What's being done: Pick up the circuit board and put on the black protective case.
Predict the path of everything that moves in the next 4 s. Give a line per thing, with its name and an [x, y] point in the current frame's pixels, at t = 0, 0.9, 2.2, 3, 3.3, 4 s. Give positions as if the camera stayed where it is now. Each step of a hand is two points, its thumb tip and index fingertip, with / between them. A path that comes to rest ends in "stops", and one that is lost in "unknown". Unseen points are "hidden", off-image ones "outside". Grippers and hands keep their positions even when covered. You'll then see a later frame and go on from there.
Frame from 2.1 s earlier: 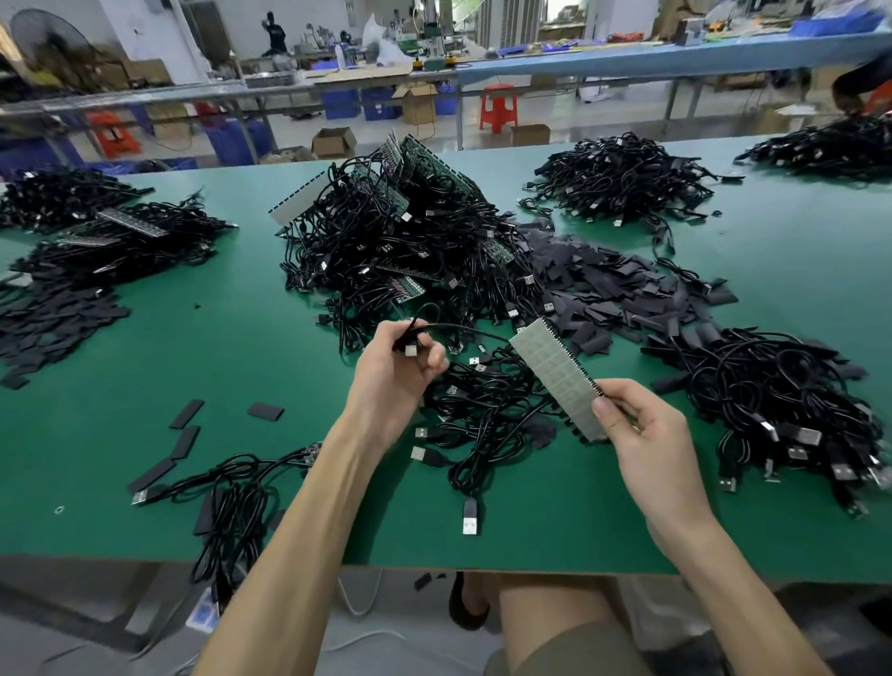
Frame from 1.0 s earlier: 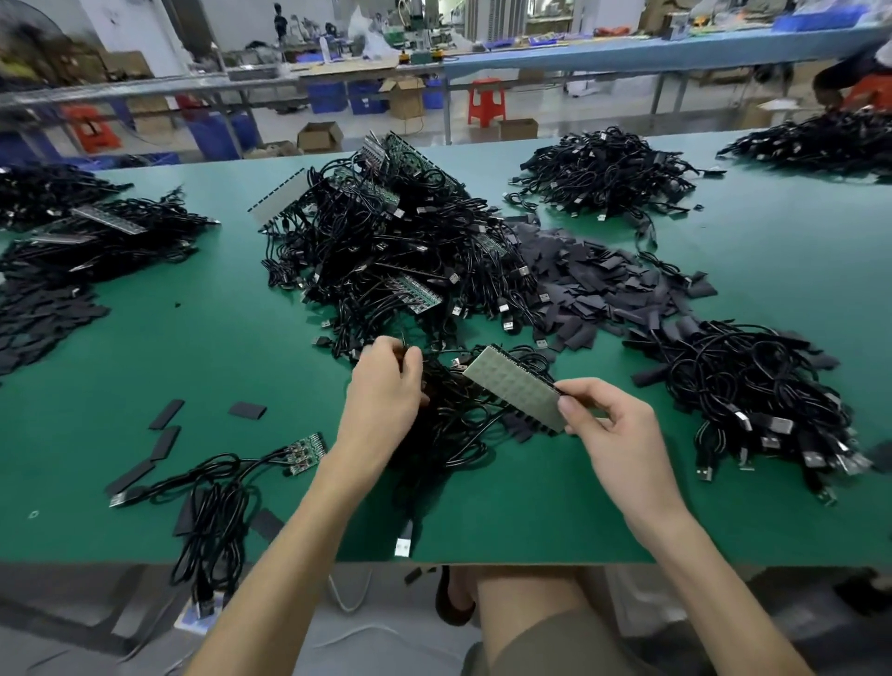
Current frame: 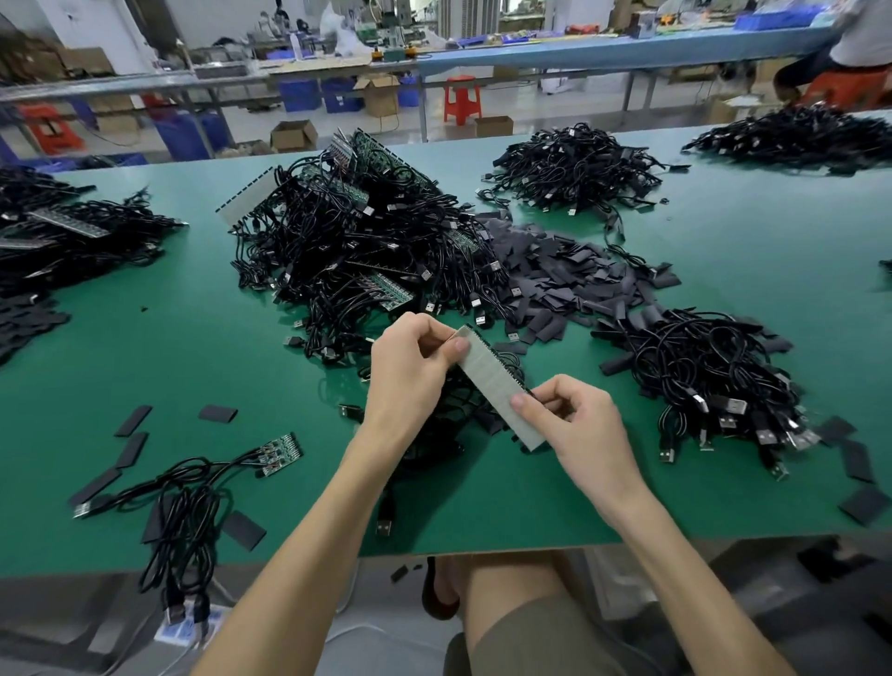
circuit board panel with attached black cables: [498, 387] [522, 362] [506, 385] [534, 357] [536, 359] [473, 325]
black USB cable with small circuit board: hidden hidden hidden hidden [485, 422] [536, 371]
left hand: [463, 341]/[459, 346] [355, 312]/[361, 316] [427, 300]/[435, 309] [453, 299]/[467, 324] [477, 355]/[471, 351] [538, 327]/[545, 348]
right hand: [512, 399]/[526, 416] [552, 375]/[549, 391] [542, 381]/[534, 389] [561, 369]/[553, 383] [565, 368]/[555, 385] [503, 410]/[493, 419]

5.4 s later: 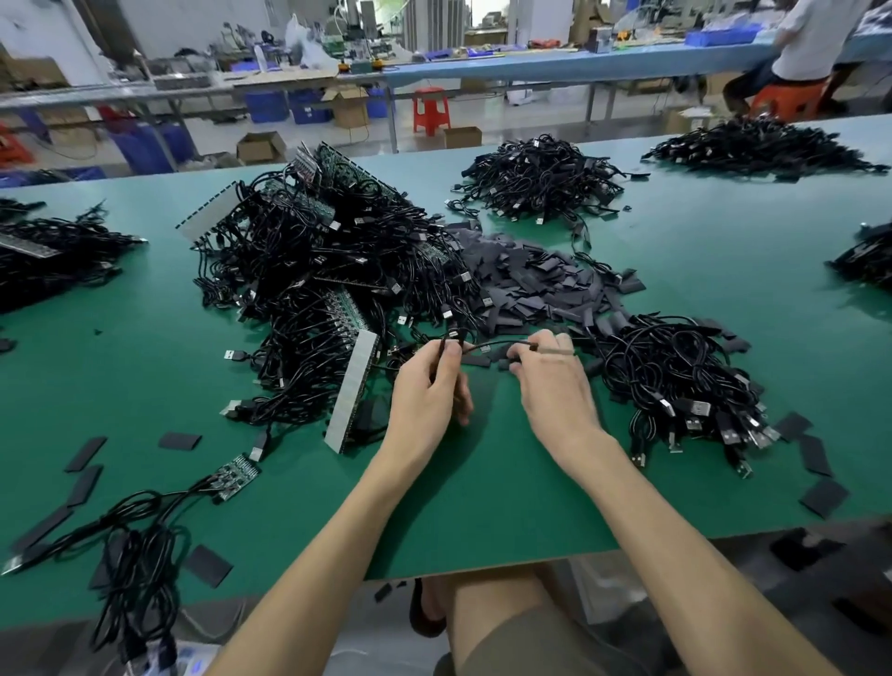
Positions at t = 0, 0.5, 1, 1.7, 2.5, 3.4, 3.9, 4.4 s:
black USB cable with small circuit board: [453, 355] [445, 389] [447, 424] [441, 448] [438, 465] stops
left hand: [454, 345]/[464, 366] [432, 375]/[460, 340] [455, 359]/[467, 357] [480, 364]/[465, 392] [486, 375]/[476, 415] [477, 367]/[485, 370] [474, 368]/[482, 383] [471, 370]/[481, 385]
right hand: [524, 362]/[517, 360] [529, 339]/[523, 343] [515, 352]/[509, 355] [534, 331]/[520, 342] [506, 357]/[506, 347] [496, 369]/[496, 355] [518, 346]/[511, 353] [501, 356]/[504, 357]

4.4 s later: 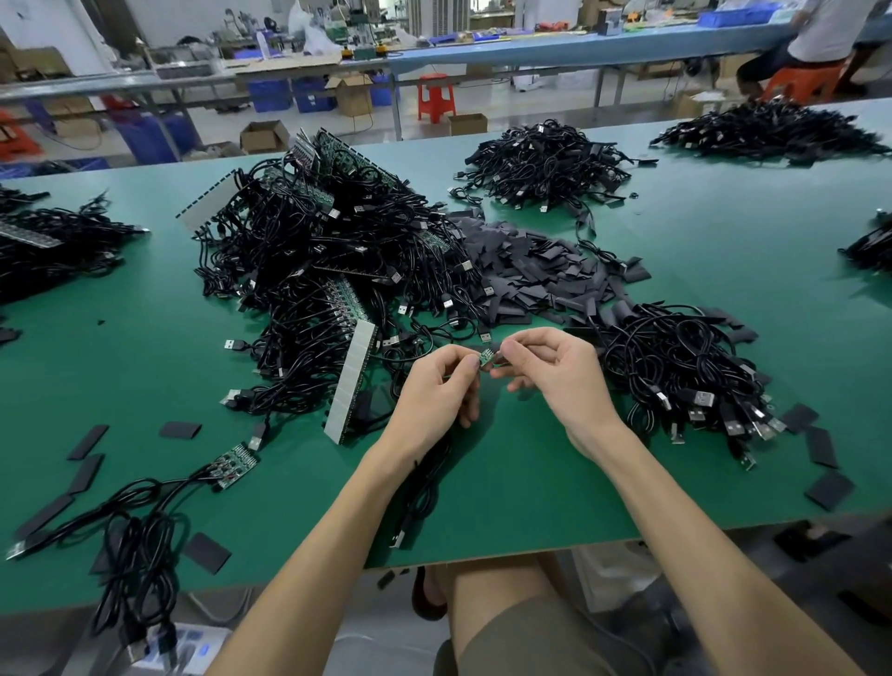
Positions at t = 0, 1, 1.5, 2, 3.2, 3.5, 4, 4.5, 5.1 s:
left hand: [471, 360]/[481, 374] [478, 363]/[484, 384] [474, 362]/[483, 379] [474, 361]/[482, 382] [458, 364]/[478, 380] [458, 362]/[476, 379] [487, 368]/[485, 361] [475, 360]/[482, 355] [477, 369]/[484, 365]
right hand: [501, 345]/[505, 346] [507, 346]/[507, 347] [510, 349]/[507, 340] [504, 348]/[506, 348] [491, 369]/[495, 360] [489, 372]/[491, 363] [503, 353]/[507, 350] [489, 360]/[491, 362] [493, 363]/[490, 366]

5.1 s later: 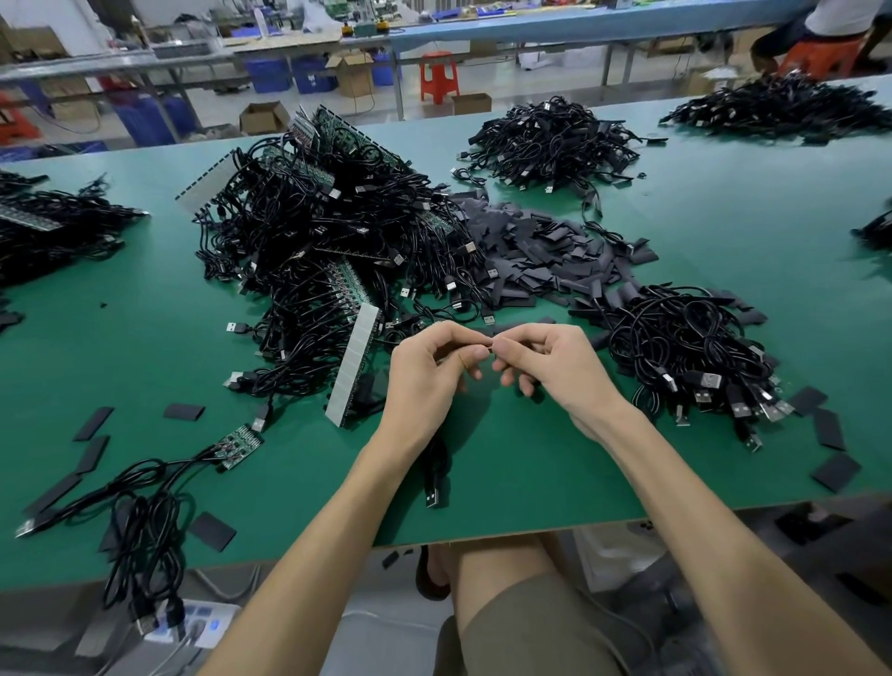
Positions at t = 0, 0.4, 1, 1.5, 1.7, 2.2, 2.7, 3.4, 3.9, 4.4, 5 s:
left hand: [477, 352]/[485, 348] [474, 350]/[482, 345] [464, 351]/[476, 344] [462, 353]/[476, 346] [467, 350]/[477, 343] [458, 361]/[478, 352] [476, 350]/[471, 345] [474, 345]/[475, 352] [479, 347]/[472, 352] [476, 354]/[468, 362] [476, 356]/[469, 363]
right hand: [494, 345]/[491, 348] [494, 342]/[491, 352] [488, 341]/[486, 352] [487, 350]/[487, 345] [493, 348]/[489, 341] [494, 355]/[488, 344] [492, 353]/[490, 342] [493, 351]/[488, 346] [492, 356]/[487, 347] [485, 361]/[484, 349] [491, 346]/[486, 341]

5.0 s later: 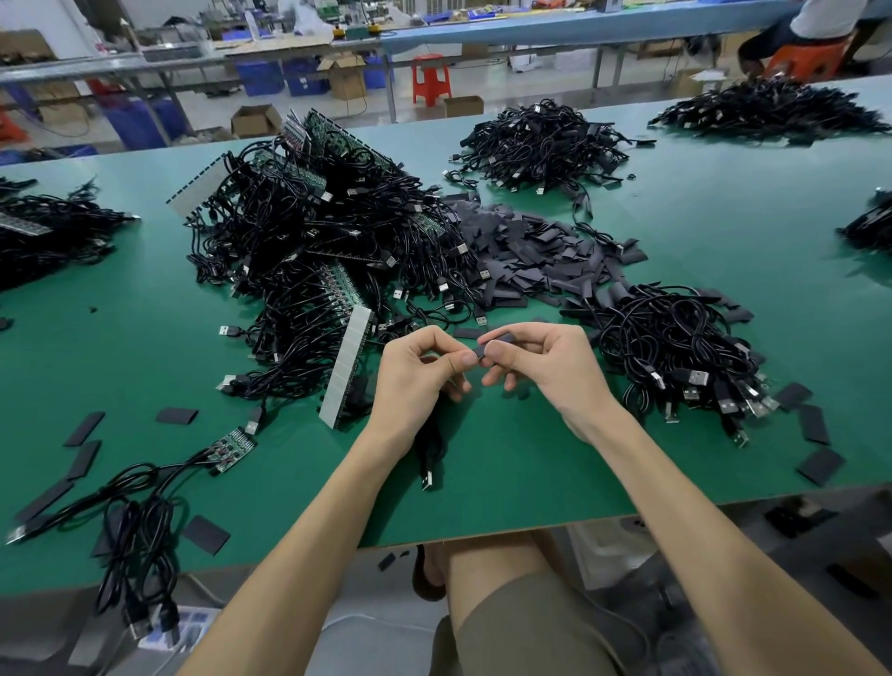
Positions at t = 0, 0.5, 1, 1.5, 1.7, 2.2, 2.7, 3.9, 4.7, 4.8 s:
circuit board panel with attached black cables: [344, 367] [344, 367] [344, 367] [344, 367] [344, 367] [362, 348] [461, 377] [451, 369] [386, 360] [380, 359]
black USB cable with small circuit board: [432, 425] [434, 425] [473, 399] [617, 292] [648, 328] hidden hidden hidden hidden hidden
flat black protective sleeve: [498, 344] [498, 344] [540, 316] hidden hidden hidden hidden hidden hidden hidden
black USB cable with small circuit board: hidden hidden hidden hidden hidden hidden hidden [473, 340] [500, 316] [501, 320]
left hand: [471, 358]/[464, 364] [479, 355]/[468, 365] [491, 365]/[494, 360] [599, 259]/[591, 257] [569, 271]/[581, 242] [382, 355]/[353, 330] [501, 382]/[480, 338] [484, 363]/[465, 346] [427, 375]/[424, 345] [417, 376]/[416, 342]
right hand: [486, 347]/[480, 342] [508, 324]/[485, 340] [560, 303]/[532, 312] [518, 344]/[513, 357] [518, 343]/[510, 356] [508, 334]/[492, 335] [485, 345]/[485, 340] [491, 343]/[498, 342] [595, 299]/[593, 302] [608, 301]/[606, 301]

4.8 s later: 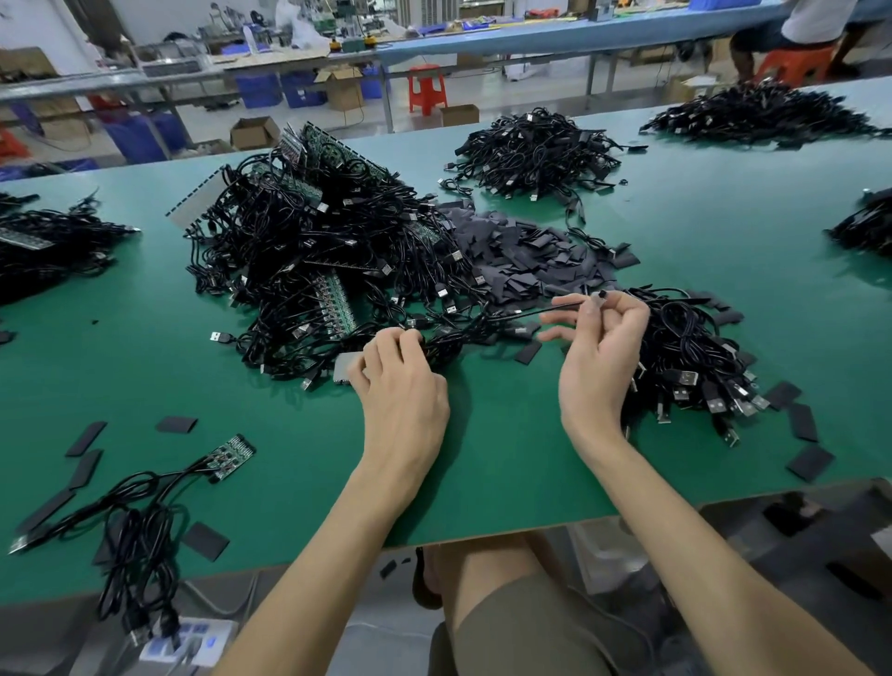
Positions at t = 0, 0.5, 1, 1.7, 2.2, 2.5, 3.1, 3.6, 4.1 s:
circuit board panel with attached black cables: [376, 364] [333, 368] stops
black USB cable with small circuit board: [495, 323] [506, 373] [475, 376] [462, 357] [463, 364] [465, 365] [457, 355] [431, 361] [431, 368]
flat black protective sleeve: hidden hidden hidden hidden hidden [531, 334] [538, 328] [475, 342] [474, 363]
left hand: [414, 380]/[412, 347] [371, 405]/[378, 336] [492, 380]/[487, 359] [457, 359]/[466, 339] [461, 363]/[472, 361] [460, 361]/[472, 359] [448, 354]/[477, 339] [437, 337]/[446, 350] [452, 348]/[448, 359]
right hand: [598, 303]/[596, 303] [613, 300]/[609, 296] [512, 319]/[512, 322] [490, 341]/[485, 339] [490, 343]/[488, 328] [506, 350]/[516, 325] [536, 326]/[528, 317] [498, 340]/[485, 333] [465, 378]/[462, 351]

